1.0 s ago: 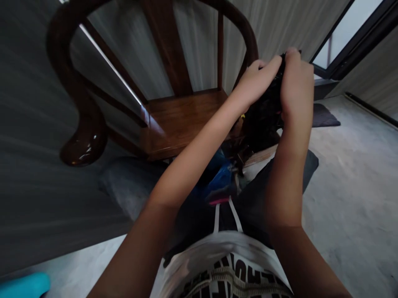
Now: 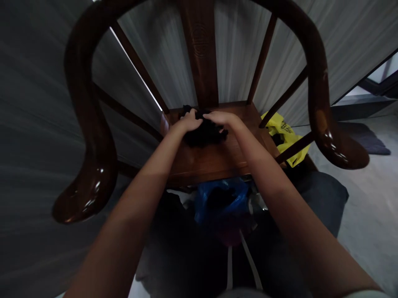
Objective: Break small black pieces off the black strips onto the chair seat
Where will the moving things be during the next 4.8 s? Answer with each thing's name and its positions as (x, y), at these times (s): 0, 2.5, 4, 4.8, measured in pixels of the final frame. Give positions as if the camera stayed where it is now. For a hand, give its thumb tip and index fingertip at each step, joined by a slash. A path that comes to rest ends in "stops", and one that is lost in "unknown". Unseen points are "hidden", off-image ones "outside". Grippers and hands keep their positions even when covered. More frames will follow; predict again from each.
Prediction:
bundle of black strips: (204, 131) (202, 130) (198, 126) (189, 112)
left hand: (203, 119)/(196, 111) (252, 180)/(252, 185) (201, 141)/(188, 125) (199, 124)/(186, 112)
right hand: (203, 113)/(204, 120) (243, 194)/(244, 197) (211, 150)/(217, 125) (198, 121)/(202, 106)

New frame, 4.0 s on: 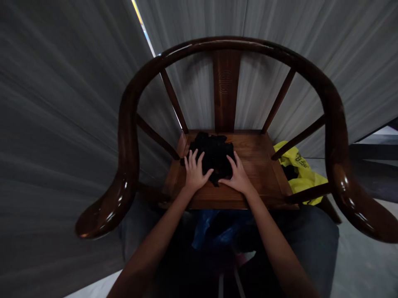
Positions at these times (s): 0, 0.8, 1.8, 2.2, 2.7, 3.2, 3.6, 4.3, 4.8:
bundle of black strips: (211, 156) (206, 140) (208, 147) stops
single black strip: hidden hidden hidden (214, 161) (222, 171) (235, 174) (242, 162) (232, 179) (235, 179)
left hand: (212, 168)/(202, 151) (212, 149)/(203, 137) (213, 171)/(216, 163) (214, 167)/(214, 158) (227, 182)/(230, 177) (228, 182)/(230, 170) (210, 168)/(210, 161) (224, 176)/(229, 177) (236, 184)/(237, 172)
right hand: (220, 178)/(230, 154) (212, 147)/(217, 132) (232, 184)/(230, 174) (237, 172)/(233, 171) (234, 178)/(228, 169) (232, 177)/(229, 174) (259, 162)/(252, 163) (238, 174)/(235, 175) (238, 181)/(233, 177)

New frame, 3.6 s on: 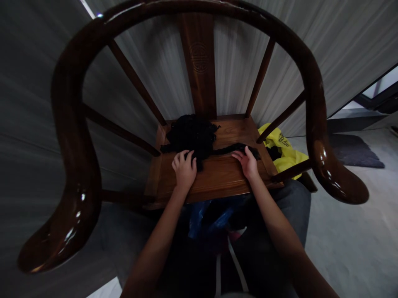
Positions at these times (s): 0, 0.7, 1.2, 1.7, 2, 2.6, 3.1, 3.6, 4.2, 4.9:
single black strip: (229, 149) (220, 168) (223, 167) (221, 163) (221, 167) (222, 164) (222, 166) (219, 164) (223, 165) (224, 163)
left hand: (196, 159)/(195, 151) (211, 165)/(216, 166) (225, 172)/(224, 160) (218, 168)/(219, 165) (223, 169)/(226, 168) (221, 168)/(223, 165) (220, 169)/(223, 167) (218, 169)/(218, 171) (220, 168)/(224, 165) (223, 165)/(224, 162)
right hand: (245, 147)/(239, 148) (226, 162)/(222, 163) (226, 168)/(220, 166) (222, 166)/(226, 169) (222, 170)/(227, 174) (224, 166)/(226, 170) (223, 169)/(229, 174) (217, 166)/(225, 171) (221, 164)/(225, 172) (225, 160)/(230, 167)

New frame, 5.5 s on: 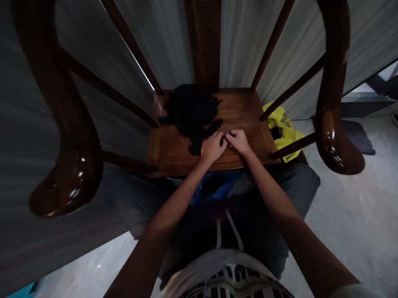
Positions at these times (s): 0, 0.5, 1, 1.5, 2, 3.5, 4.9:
single black strip: (225, 137) (224, 137) (224, 137) (221, 134) (221, 143) (218, 145) (214, 141)
left hand: (224, 140)/(225, 138) (223, 140)/(225, 138) (224, 140)/(224, 139) (221, 138)/(222, 139) (219, 144)/(222, 142) (222, 147)/(225, 139) (212, 137)/(218, 136)
right hand: (226, 135)/(229, 142) (225, 135)/(228, 142) (224, 134)/(228, 142) (220, 135)/(226, 141) (222, 142)/(223, 149) (220, 143)/(217, 146) (218, 144)/(216, 138)

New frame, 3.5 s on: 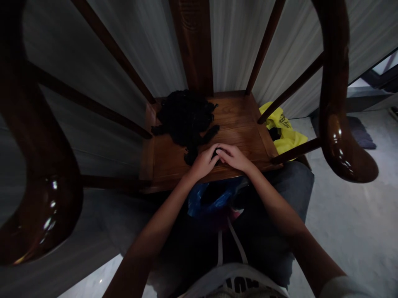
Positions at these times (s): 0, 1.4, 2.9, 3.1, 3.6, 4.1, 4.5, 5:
left hand: (221, 156)/(223, 146) (209, 145)/(216, 144) (215, 149)/(217, 146) (214, 150)/(215, 148) (216, 151)/(219, 149) (216, 150)/(219, 149) (217, 146)/(217, 146) (219, 146)/(219, 146)
right hand: (218, 151)/(215, 154) (216, 152)/(214, 146) (218, 150)/(220, 153) (216, 153)/(217, 151) (219, 152)/(222, 158) (219, 150)/(220, 156) (218, 147)/(223, 153) (219, 149)/(219, 134)

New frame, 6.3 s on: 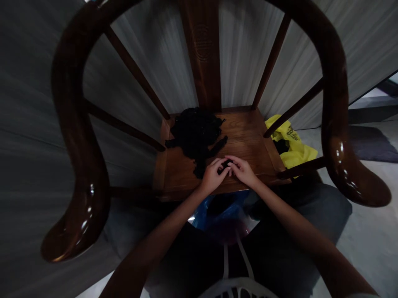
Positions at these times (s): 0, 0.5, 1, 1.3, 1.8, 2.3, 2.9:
left hand: (228, 168)/(229, 160) (225, 164)/(226, 163) (225, 164)/(225, 161) (223, 164)/(227, 163) (225, 167)/(227, 164) (226, 167)/(225, 169) (225, 165)/(229, 161)
right hand: (228, 164)/(224, 158) (228, 168)/(223, 162) (228, 169)/(227, 168) (229, 165)/(232, 168) (229, 168)/(229, 172) (223, 166)/(231, 170) (228, 164)/(234, 171)

